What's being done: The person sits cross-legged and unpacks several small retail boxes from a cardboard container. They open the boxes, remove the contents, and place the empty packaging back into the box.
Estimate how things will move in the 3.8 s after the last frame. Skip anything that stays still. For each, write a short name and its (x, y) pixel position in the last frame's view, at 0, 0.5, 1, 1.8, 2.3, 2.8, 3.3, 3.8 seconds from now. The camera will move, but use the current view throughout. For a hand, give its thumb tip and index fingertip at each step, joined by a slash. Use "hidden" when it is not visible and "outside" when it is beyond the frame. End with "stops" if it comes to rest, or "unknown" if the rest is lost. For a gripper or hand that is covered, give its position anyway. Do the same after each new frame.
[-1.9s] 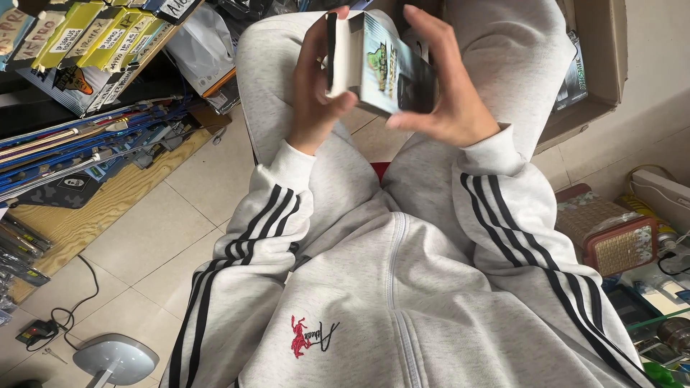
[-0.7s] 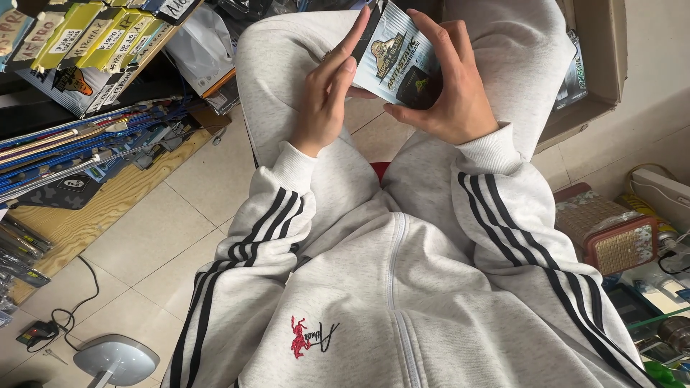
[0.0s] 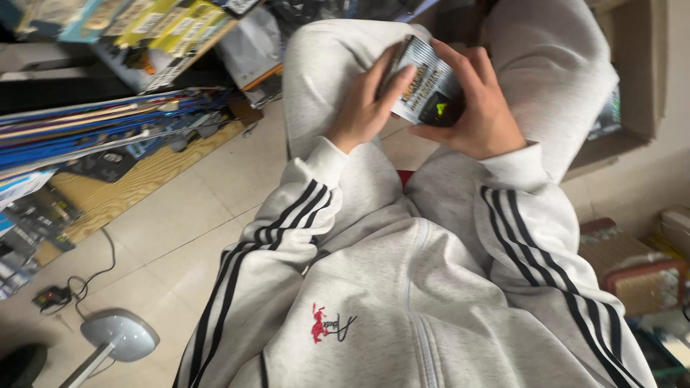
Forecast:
light blue anti-static retail box: (423, 83) (267, 110) (153, 139) (130, 107) (108, 65) (127, 70) stops
left hand: (411, 69)/(418, 42) (201, 137)/(206, 119) (140, 200)/(118, 188) (167, 157)/(143, 143) (117, 91)/(184, 86) (327, 117)/(297, 96) (386, 120)/(378, 105) (391, 111)/(385, 107)
right hand: (411, 133)/(435, 44) (460, 62)/(443, 57) (447, 67)/(442, 62) (443, 67)/(443, 61) (445, 67)/(442, 59) (454, 64)/(450, 57) (675, 57)/(664, 71) (566, 140)/(558, 157)

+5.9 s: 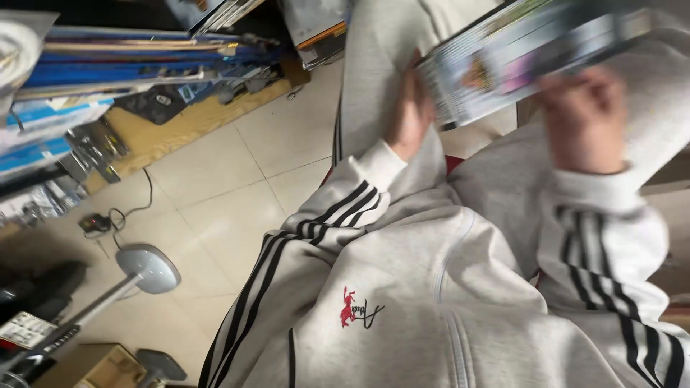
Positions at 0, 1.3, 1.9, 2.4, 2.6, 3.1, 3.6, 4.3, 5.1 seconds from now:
black and silver anti-static box with handwritten label: (528, 56) (527, 87) (532, 139) (524, 145) (502, 112) (522, 151) (497, 173) (550, 154) (577, 99)
left hand: (411, 56)/(446, 57) (453, 71)/(476, 87) (454, 73)/(493, 92) (452, 71)/(480, 81) (458, 69)/(471, 89) (463, 71)/(471, 94) (464, 72)/(488, 109) (472, 75)/(501, 93) (476, 107)/(493, 71)
right hand: (547, 79)/(560, 91) (520, 129)/(557, 93) (514, 160)/(581, 156) (509, 165)/(574, 163) (492, 160)/(561, 126) (482, 164)/(556, 78) (447, 194)/(502, 115) (529, 158)/(603, 98) (641, 81)/(614, 56)

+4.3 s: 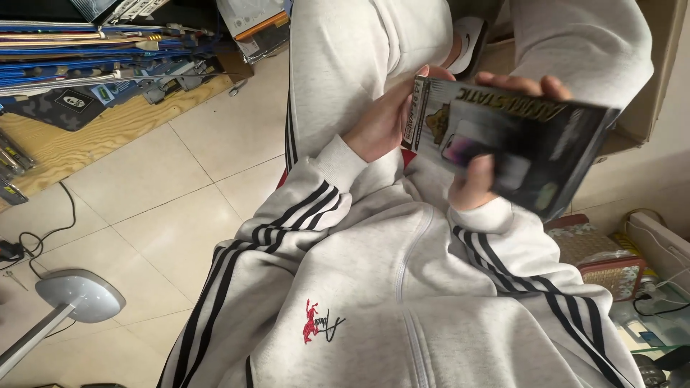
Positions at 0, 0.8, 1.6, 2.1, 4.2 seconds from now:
black and silver anti-static box with handwritten label: (505, 140) (524, 84) (525, 81) (525, 80) (481, 169)
left hand: (424, 66)/(454, 84) (431, 100)/(445, 61) (440, 114)/(448, 59) (435, 110)/(446, 58) (413, 57)/(450, 76)
right hand: (486, 151)/(551, 89) (583, 69)/(557, 43) (587, 66)/(549, 43) (581, 71)/(560, 44) (446, 189)/(525, 115)

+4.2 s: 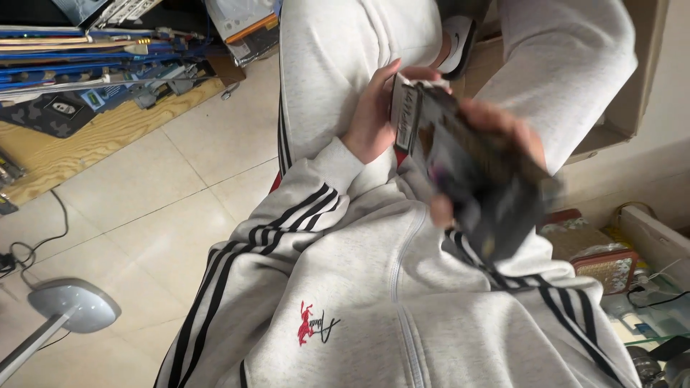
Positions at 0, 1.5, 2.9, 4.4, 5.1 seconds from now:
black and silver anti-static box with handwritten label: (472, 167) (444, 186) (555, 122) (577, 85) (557, 138)
left hand: (404, 58)/(441, 77) (405, 62)/(427, 79) (432, 89)/(446, 79) (433, 81)/(433, 74) (426, 100)/(428, 84)
right hand: (438, 187)/(513, 112) (412, 230)/(480, 189) (557, 132)/(620, 74) (635, 96)/(633, 42) (569, 169)/(649, 97)

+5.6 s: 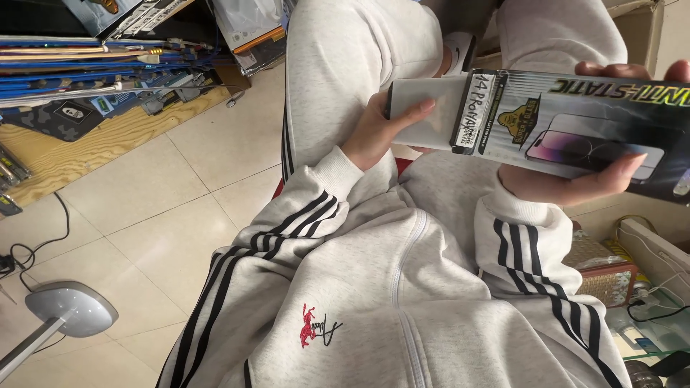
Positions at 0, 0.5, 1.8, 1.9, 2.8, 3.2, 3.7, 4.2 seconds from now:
black and silver anti-static box with handwritten label: (577, 127) (587, 105) (621, 109) (618, 105) (642, 105) (649, 106) (670, 111) outside
stack of screen protectors in white sleeves: (426, 112) (428, 106) (449, 111) (448, 110) (474, 108) (478, 109) (504, 110) (511, 113)
left hand: (432, 105)/(432, 100) (422, 101)/(429, 53) (426, 109)/(431, 83) (424, 108)/(429, 84) (421, 107)/(426, 82) (419, 109)/(425, 83) (417, 112)/(425, 84) (413, 114)/(417, 88)
right hand: (646, 156)/(677, 75) (659, 119)/(660, 58) outside outside outside outside outside outside

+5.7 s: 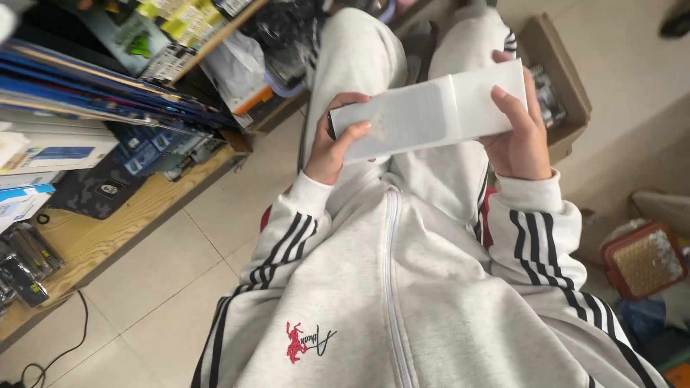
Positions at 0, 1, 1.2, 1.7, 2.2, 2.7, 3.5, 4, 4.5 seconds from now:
stack of screen protectors in white sleeves: (431, 111) (387, 153) (368, 162) (343, 162) (321, 181) (315, 185) (312, 179) (306, 181) (313, 182)
left hand: (369, 124)/(364, 100) (239, 159)/(283, 113) (234, 204)/(263, 110) (235, 153)/(229, 97) (243, 122)/(277, 92) (237, 140)/(274, 100) (240, 127)/(270, 100) (232, 130)/(261, 101) (236, 133)/(260, 106)
right hand: (499, 94)/(501, 57) (461, 127)/(454, 100) (436, 154)/(437, 157) (389, 178)/(378, 143) (353, 204)/(355, 195) (342, 205)/(332, 198) (354, 193)/(343, 171) (351, 195)/(358, 208) (357, 182)/(374, 207)

